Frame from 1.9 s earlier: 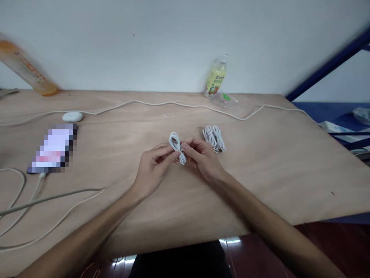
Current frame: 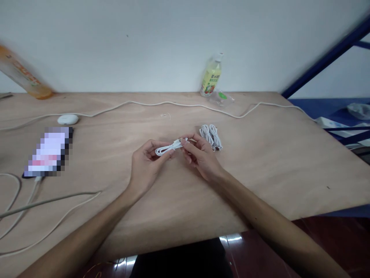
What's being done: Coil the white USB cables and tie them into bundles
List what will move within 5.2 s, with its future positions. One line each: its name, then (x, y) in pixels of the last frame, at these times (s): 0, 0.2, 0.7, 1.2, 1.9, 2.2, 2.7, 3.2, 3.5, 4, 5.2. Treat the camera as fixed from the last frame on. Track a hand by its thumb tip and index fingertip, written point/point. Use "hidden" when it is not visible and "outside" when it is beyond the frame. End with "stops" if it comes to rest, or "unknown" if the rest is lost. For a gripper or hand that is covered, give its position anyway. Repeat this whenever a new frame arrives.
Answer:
coiled white USB cable: (171, 148) (170, 148) (170, 149) (168, 149) (170, 149) (170, 149) (170, 149) (179, 144) (180, 142) (181, 145) (208, 136)
left hand: (177, 150)/(169, 148) (177, 150)/(170, 148) (177, 151)/(170, 146) (175, 150)/(170, 145) (176, 150)/(174, 146) (173, 151)/(174, 149) (174, 149)/(173, 146) (179, 155)/(177, 151) (182, 152)/(182, 154) (181, 150)/(184, 168) (178, 148)/(180, 155)
right hand: (179, 139)/(180, 141) (178, 140)/(179, 142) (179, 141)/(179, 142) (178, 141)/(178, 143) (179, 141)/(178, 141) (179, 141)/(178, 142) (180, 138)/(180, 142) (181, 136)/(185, 141) (178, 141)/(174, 140) (178, 138)/(180, 147) (205, 126)/(210, 125)

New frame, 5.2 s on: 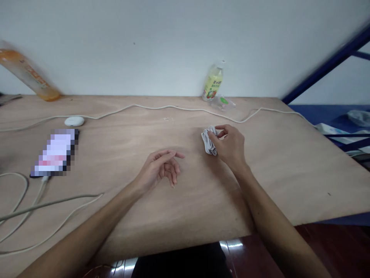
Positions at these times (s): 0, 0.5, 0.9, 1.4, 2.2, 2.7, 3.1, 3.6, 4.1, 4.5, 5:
coiled white USB cable: (210, 139) (211, 139) (194, 142) (169, 146) (149, 151) (126, 157) (123, 156) (123, 153) (125, 151) stops
coiled white USB cable: (206, 141) (206, 141) (189, 143) (166, 151) (151, 158) (147, 154) (136, 151) stops
coiled white USB cable: hidden hidden hidden hidden hidden (147, 150) (144, 151) (140, 153) (110, 149) (113, 148) (117, 147)
coiled white USB cable: hidden (216, 145) (200, 148) (174, 156) (153, 162) (150, 159) (150, 159) (150, 159) (150, 159) (150, 156) (157, 157)
left hand: (181, 151)/(183, 158) (175, 149)/(177, 148) (170, 148)/(174, 140) (166, 142)/(171, 134) (155, 146)/(149, 154) (133, 151)/(127, 161) (129, 151)/(124, 160) (132, 150)/(126, 158) (108, 141)/(113, 148) (121, 145)/(115, 147) (151, 163)/(158, 158)
right hand: (208, 129)/(212, 129) (218, 132)/(214, 136) (199, 137)/(195, 139) (174, 141)/(172, 143) (161, 146)/(163, 147) (154, 146)/(159, 153) (133, 144)/(141, 153) (144, 147)/(149, 150) (113, 153)/(117, 154) (157, 147)/(162, 156) (159, 154)/(161, 160)

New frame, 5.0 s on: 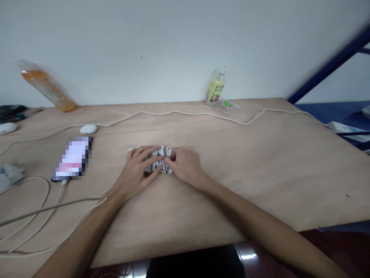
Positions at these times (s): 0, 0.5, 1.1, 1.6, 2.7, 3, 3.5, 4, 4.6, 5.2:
coiled white USB cable: (167, 160) (165, 149) (154, 140) (150, 144) (186, 142) (184, 143) (185, 146) (184, 148) (187, 142) (191, 145)
left hand: (160, 166)/(165, 161) (156, 161)/(158, 156) (158, 162)/(161, 150) (157, 163)/(162, 155) (187, 152)/(186, 152) (187, 154)/(184, 151) (186, 156)/(182, 152) (190, 158)/(185, 155) (187, 154)/(182, 151) (186, 160)/(183, 156)
right hand: (167, 158)/(169, 164) (166, 151)/(170, 157) (160, 150)/(160, 158) (160, 157)/(167, 161) (186, 150)/(189, 157) (190, 148)/(190, 155) (190, 151)/(189, 156) (183, 155)/(177, 155) (187, 155)/(185, 155) (192, 152)/(190, 159)

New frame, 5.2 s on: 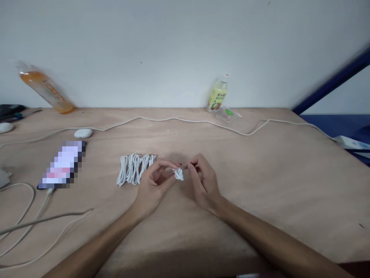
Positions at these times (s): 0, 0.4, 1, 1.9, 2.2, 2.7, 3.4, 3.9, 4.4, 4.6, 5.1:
coiled white USB cable: (179, 173) (178, 174) (181, 164) (178, 169) (179, 170) (177, 173) (179, 168) (176, 163) (178, 167) stops
left hand: (180, 175)/(177, 170) (176, 171)/(180, 172) (185, 173)/(180, 164) (185, 170)/(184, 169) (186, 170)/(184, 168) (183, 170)/(185, 164) (182, 172)/(179, 164) (177, 172)/(173, 166) stops
right hand: (188, 165)/(185, 172) (178, 171)/(182, 181) (178, 168)/(182, 172) (183, 169)/(181, 172) (182, 171)/(179, 172) (182, 170)/(179, 173) (189, 165)/(186, 171) (180, 168)/(180, 171) (180, 168)/(178, 170) (181, 169)/(179, 171) (181, 167)/(182, 171)

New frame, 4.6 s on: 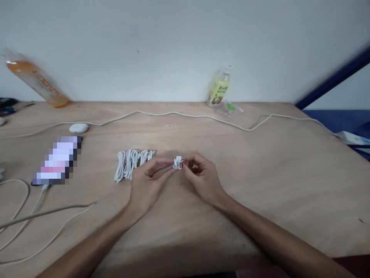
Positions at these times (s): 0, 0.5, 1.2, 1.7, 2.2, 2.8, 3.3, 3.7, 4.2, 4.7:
coiled white USB cable: (178, 163) (175, 162) (174, 159) (182, 172) (181, 174) (180, 167) (176, 164) (176, 164) (175, 163) (179, 174)
left hand: (181, 169)/(174, 164) (182, 169)/(173, 163) (176, 167)/(174, 159) (170, 171)/(183, 168) (170, 175)/(185, 170) (175, 170)/(179, 166) (181, 170)/(176, 167) (185, 172)/(176, 167) (180, 170)/(175, 166) (171, 172)/(181, 169)

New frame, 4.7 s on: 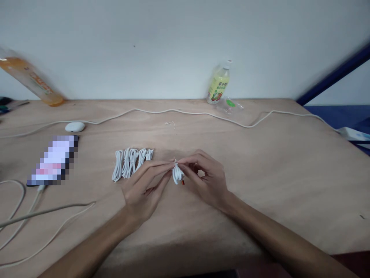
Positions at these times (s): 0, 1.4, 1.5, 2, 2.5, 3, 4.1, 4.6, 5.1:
coiled white USB cable: (177, 173) (179, 174) (180, 174) (181, 175) (180, 175) (172, 165) (172, 173) (166, 174) (146, 174)
left hand: (170, 171)/(179, 168) (169, 172)/(177, 169) (169, 172)/(178, 169) (170, 174)/(176, 170) (170, 174)/(176, 170) (174, 170)/(174, 165) (175, 169)/(182, 163) (190, 182)/(188, 159) (171, 161)/(174, 171)
right hand: (180, 163)/(175, 166) (180, 165)/(174, 167) (180, 166)/(175, 168) (181, 166)/(176, 168) (181, 166)/(176, 169) (182, 164)/(176, 167) (181, 164)/(176, 168) (188, 156)/(184, 161) (177, 162)/(178, 168)

